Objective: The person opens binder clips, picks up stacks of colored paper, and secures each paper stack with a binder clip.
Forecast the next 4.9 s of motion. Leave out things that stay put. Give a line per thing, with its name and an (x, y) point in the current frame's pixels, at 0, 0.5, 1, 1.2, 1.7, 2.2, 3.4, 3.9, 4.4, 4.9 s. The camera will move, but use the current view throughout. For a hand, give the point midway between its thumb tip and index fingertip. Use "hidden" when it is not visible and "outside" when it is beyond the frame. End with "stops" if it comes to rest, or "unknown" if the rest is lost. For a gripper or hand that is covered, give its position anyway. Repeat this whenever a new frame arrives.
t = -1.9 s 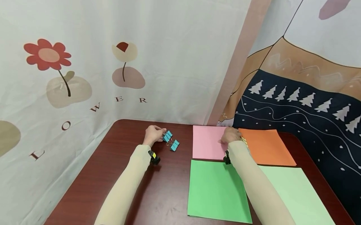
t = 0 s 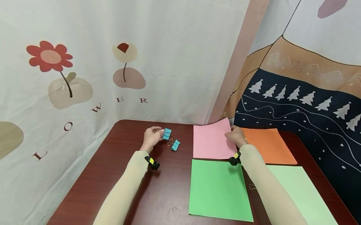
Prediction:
blue binder clip: (167, 134) (166, 132) (171, 129) (174, 130) (181, 133) (186, 136) (190, 138) stops
left hand: (158, 129) (156, 126) (161, 125) (164, 126) (170, 130) (175, 133) (180, 134) stops
right hand: (223, 132) (225, 129) (229, 128) (230, 128) (232, 130) (231, 132) (227, 134) (225, 133) (223, 131) (222, 132)

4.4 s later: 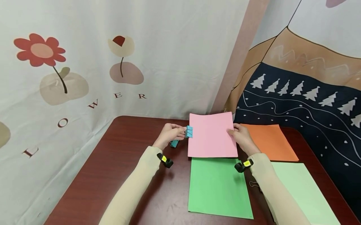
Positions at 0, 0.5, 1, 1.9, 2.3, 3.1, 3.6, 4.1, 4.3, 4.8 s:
left hand: (180, 129) (179, 130) (181, 132) (180, 129) (174, 125) (168, 138) stops
right hand: (224, 127) (222, 129) (222, 132) (222, 135) (221, 138) (230, 161) (229, 174) stops

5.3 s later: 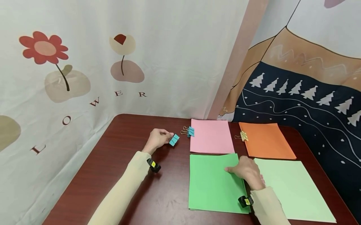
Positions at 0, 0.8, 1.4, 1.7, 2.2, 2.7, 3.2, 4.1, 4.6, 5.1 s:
blue binder clip: (174, 140) (173, 141) (177, 140) (180, 142) (185, 143) (187, 145) (188, 146) (188, 155) (189, 170) (189, 174)
bright green paper stack: (218, 182) (219, 174) (220, 160) (220, 155) (218, 149) (217, 150) (215, 151) (215, 161) (217, 178) (216, 183)
left hand: (168, 135) (165, 136) (168, 136) (170, 138) (175, 141) (176, 143) (178, 144) (179, 154) (179, 169) (180, 173)
right hand: (228, 170) (228, 156) (233, 146) (234, 140) (233, 135) (232, 136) (228, 137) (227, 147) (228, 161) (231, 168)

